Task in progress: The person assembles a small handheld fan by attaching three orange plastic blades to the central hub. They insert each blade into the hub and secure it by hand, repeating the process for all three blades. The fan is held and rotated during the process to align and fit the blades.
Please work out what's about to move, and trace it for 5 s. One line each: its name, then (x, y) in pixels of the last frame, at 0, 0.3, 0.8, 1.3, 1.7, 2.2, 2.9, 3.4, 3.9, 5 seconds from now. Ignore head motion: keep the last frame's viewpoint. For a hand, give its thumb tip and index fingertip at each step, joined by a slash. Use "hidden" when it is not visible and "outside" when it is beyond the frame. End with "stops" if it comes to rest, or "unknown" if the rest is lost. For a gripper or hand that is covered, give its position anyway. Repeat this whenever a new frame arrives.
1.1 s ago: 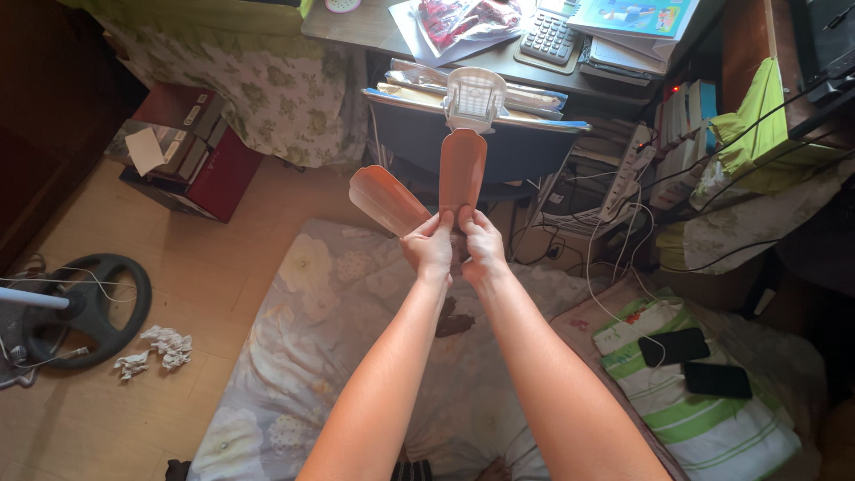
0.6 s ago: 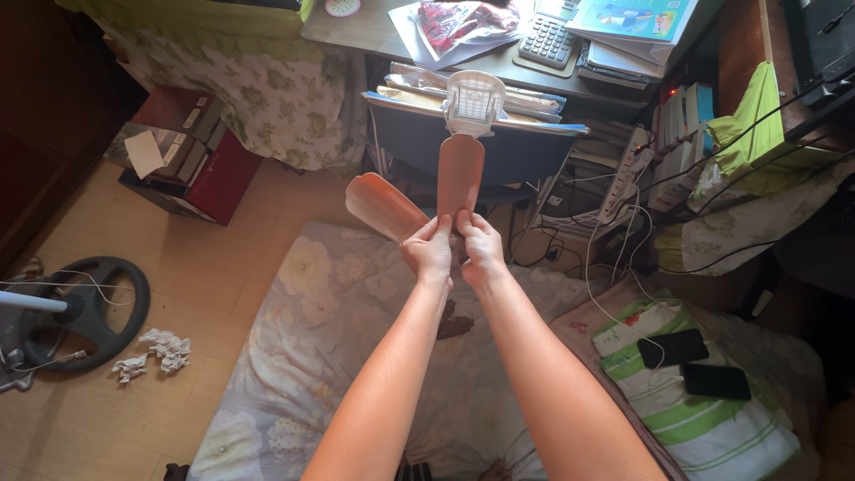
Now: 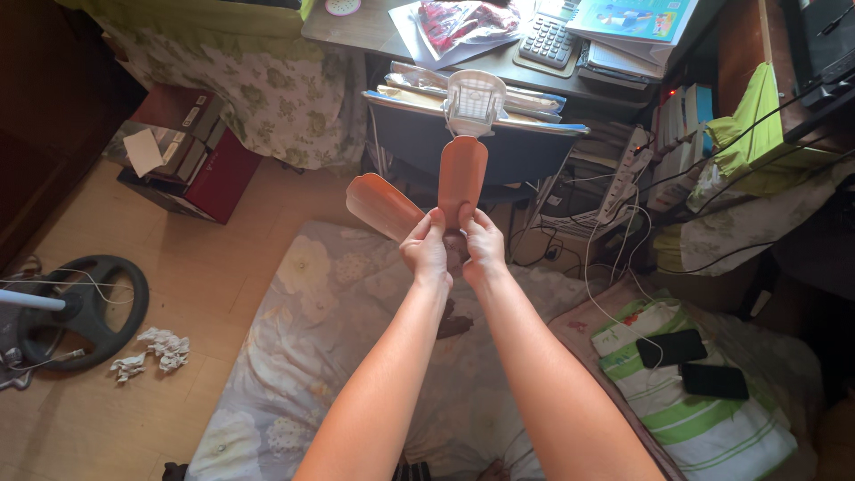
orange plastic fan blade: (462, 175) (472, 176) (527, 204) (533, 210) (533, 210) (503, 168) (448, 177) (448, 177) (447, 182) (476, 140)
orange plastic fan blade: (383, 206) (388, 202) (444, 185) (451, 182) (458, 182) (407, 197) (379, 228) stops
round fan hub: (454, 249) (460, 248) (461, 252) (460, 249) (464, 249) (459, 251) (459, 250) (458, 248) (463, 252) (480, 214)
left hand: (437, 210)/(439, 209) (442, 214)/(441, 207) (438, 217)/(418, 209) (442, 222)/(445, 220) (445, 221)/(447, 216) (422, 233)/(419, 232) (437, 217)/(438, 216) (439, 218)/(439, 217) (443, 221)/(439, 221) (432, 291)/(432, 296)
right hand: (469, 205)/(459, 205) (476, 208)/(469, 208) (493, 170)/(558, 192) (457, 206)/(468, 199) (463, 205)/(465, 199) (470, 202)/(479, 188) (461, 209)/(452, 209) (460, 210)/(451, 211) (468, 212)/(461, 213) (471, 291)/(470, 282)

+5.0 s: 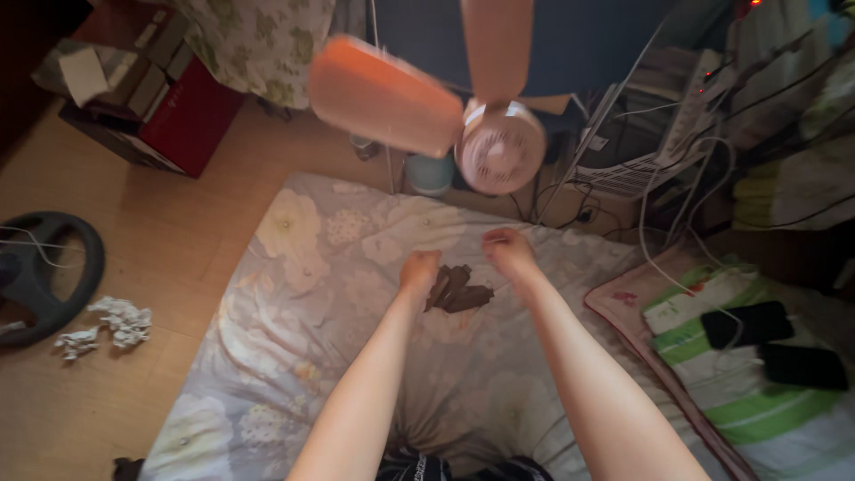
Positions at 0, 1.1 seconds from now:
left hand: (438, 249)/(437, 256) (440, 288)/(420, 257)
right hand: (487, 248)/(485, 238) (457, 244)/(457, 238)

